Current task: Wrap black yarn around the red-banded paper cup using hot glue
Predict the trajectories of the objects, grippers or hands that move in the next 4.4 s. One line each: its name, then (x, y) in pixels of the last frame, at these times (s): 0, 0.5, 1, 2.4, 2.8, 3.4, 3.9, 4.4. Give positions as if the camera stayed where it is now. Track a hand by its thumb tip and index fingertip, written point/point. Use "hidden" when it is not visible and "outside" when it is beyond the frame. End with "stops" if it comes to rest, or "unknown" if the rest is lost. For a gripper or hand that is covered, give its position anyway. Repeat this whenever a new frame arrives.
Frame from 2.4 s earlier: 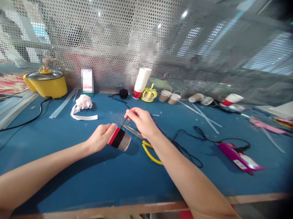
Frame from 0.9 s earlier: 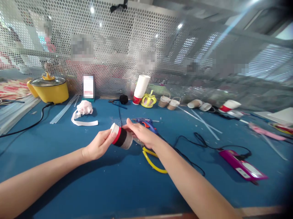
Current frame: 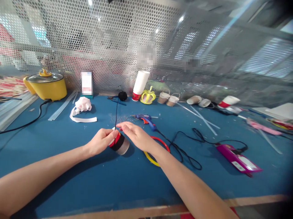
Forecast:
red-banded paper cup: (119, 142) (117, 139) (117, 139) (115, 139) (114, 139) (116, 141) (116, 141) (114, 140)
blue hot glue gun: (146, 120) (146, 118) (147, 121) (138, 141) (137, 142) (140, 137) (140, 136) (137, 143)
left hand: (120, 130)/(114, 142) (117, 127)/(114, 140) (116, 128)/(108, 140) stops
right hand: (122, 126)/(113, 130) (146, 120)/(146, 119) (144, 130)/(143, 131) (136, 146)/(136, 148) (136, 147)/(136, 149) (137, 144)/(141, 150) (137, 143)/(141, 149) (135, 148)/(132, 146)

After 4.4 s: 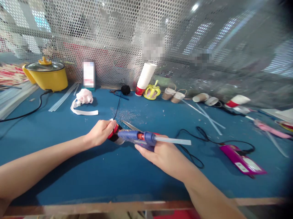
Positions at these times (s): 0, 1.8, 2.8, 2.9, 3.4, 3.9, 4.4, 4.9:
blue hot glue gun: (140, 139) (140, 138) (149, 111) (147, 113) (149, 114) (152, 115) stops
black yarn strand: (118, 108) (118, 108) (119, 107) (119, 107) (123, 117) (124, 117) (124, 111) (123, 109)
right hand: (137, 144)/(134, 141) (137, 146)/(138, 149) (146, 111)/(153, 118) (142, 110)/(150, 116) (121, 109)/(122, 113) (124, 110)/(124, 115) (121, 113)/(122, 120) (118, 116)/(122, 123)

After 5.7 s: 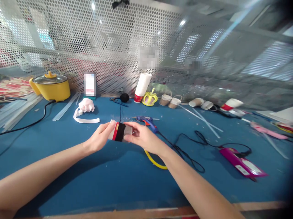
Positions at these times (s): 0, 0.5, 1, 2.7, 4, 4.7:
red-banded paper cup: (120, 132) (122, 139) (121, 142) stops
blue hot glue gun: (148, 122) (148, 122) (148, 122) (140, 141) (140, 141) (143, 134)
left hand: (116, 121)/(120, 131) (124, 127)/(122, 140) (122, 129)/(118, 141) (119, 126)/(111, 137) (118, 126)/(109, 137) (118, 129)/(109, 141)
right hand: (122, 137)/(121, 125) (127, 109)/(115, 119) (143, 113)/(141, 116) (136, 147)/(136, 151) (136, 146)/(137, 149) (137, 142)/(142, 149)

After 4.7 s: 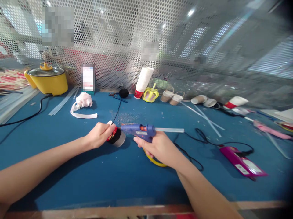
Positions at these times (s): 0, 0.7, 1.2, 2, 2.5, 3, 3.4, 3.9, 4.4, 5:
red-banded paper cup: (116, 136) (116, 136) (114, 134) (116, 137) (117, 137) (118, 136) (118, 136) (116, 137) (120, 141) (122, 142)
blue hot glue gun: (141, 131) (140, 136) (136, 144) (139, 129) (148, 113) (146, 115) (144, 117) stops
black yarn strand: (118, 111) (118, 110) (117, 110) (117, 111) (117, 111) (118, 110) (119, 119) (125, 122) stops
left hand: (116, 125)/(106, 137) (116, 124)/(106, 136) (116, 122)/(106, 134) (116, 125)/(106, 137) (115, 125)/(105, 136) (116, 125)/(107, 138) (118, 125)/(109, 138) (117, 122)/(111, 134) (121, 126)/(110, 138) (120, 129)/(107, 141)
right hand: (135, 138)/(139, 146) (135, 142)/(136, 147) (131, 149)/(133, 147) (133, 136)/(139, 143) (145, 114)/(147, 120) (132, 112)/(135, 118) (117, 112)/(117, 117) (129, 110)/(129, 116) (127, 110)/(128, 117) (126, 113)/(127, 120)

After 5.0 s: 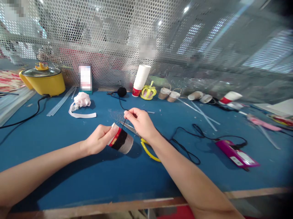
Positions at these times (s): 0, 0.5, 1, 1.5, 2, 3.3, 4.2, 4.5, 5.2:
red-banded paper cup: (121, 140) (121, 140) (121, 138) (114, 127) (116, 131) (115, 134) stops
blue hot glue gun: (142, 114) (142, 114) (142, 114) (142, 114) (142, 114) (145, 106) (136, 135) (134, 137) (136, 136)
black yarn strand: (124, 122) (121, 118) (119, 113) (117, 109) stops
left hand: (120, 127)/(107, 140) (116, 129)/(105, 142) (116, 127)/(104, 140) (113, 113)/(111, 125) (116, 117)/(117, 129) (116, 121)/(107, 132) (114, 119)/(106, 132) (113, 119)/(107, 132) (113, 119)/(104, 131)
right hand: (124, 111)/(125, 118) (120, 116)/(121, 123) (117, 120)/(121, 127) (120, 116)/(118, 123) (117, 132)/(115, 123) (147, 115)/(146, 110) (135, 141)/(138, 147) (134, 142)/(135, 145) (135, 141)/(140, 149)

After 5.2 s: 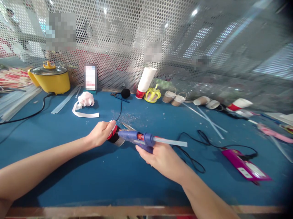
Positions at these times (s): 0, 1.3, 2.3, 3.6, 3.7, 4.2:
blue hot glue gun: (139, 139) (142, 135) (142, 138) (138, 143) (141, 141) (143, 131)
right hand: (137, 144)/(142, 153) (140, 142)/(144, 150) (139, 144)/(142, 150) (138, 148)/(137, 150) (139, 147)/(141, 152) (140, 140)/(141, 145)

